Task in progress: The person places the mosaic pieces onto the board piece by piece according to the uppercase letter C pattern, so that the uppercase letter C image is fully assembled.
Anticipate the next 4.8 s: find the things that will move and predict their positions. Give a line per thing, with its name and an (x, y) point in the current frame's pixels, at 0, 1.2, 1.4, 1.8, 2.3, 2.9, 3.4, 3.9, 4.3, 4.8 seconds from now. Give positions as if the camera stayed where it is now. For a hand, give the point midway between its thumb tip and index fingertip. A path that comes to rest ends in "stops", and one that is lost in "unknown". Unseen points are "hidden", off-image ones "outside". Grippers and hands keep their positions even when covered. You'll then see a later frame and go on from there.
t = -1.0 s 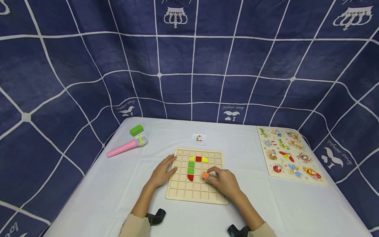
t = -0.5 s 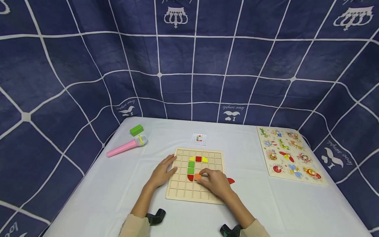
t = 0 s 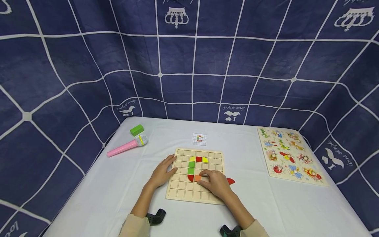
red quarter-circle mosaic piece: (231, 181) (231, 180) (231, 180) (233, 176) (233, 177) (233, 178) (233, 178) (231, 176) (218, 173) (205, 178)
right hand: (196, 181) (229, 184) (230, 184) (231, 179) (231, 181) (233, 182) (232, 182) (229, 179) (216, 176) (202, 181)

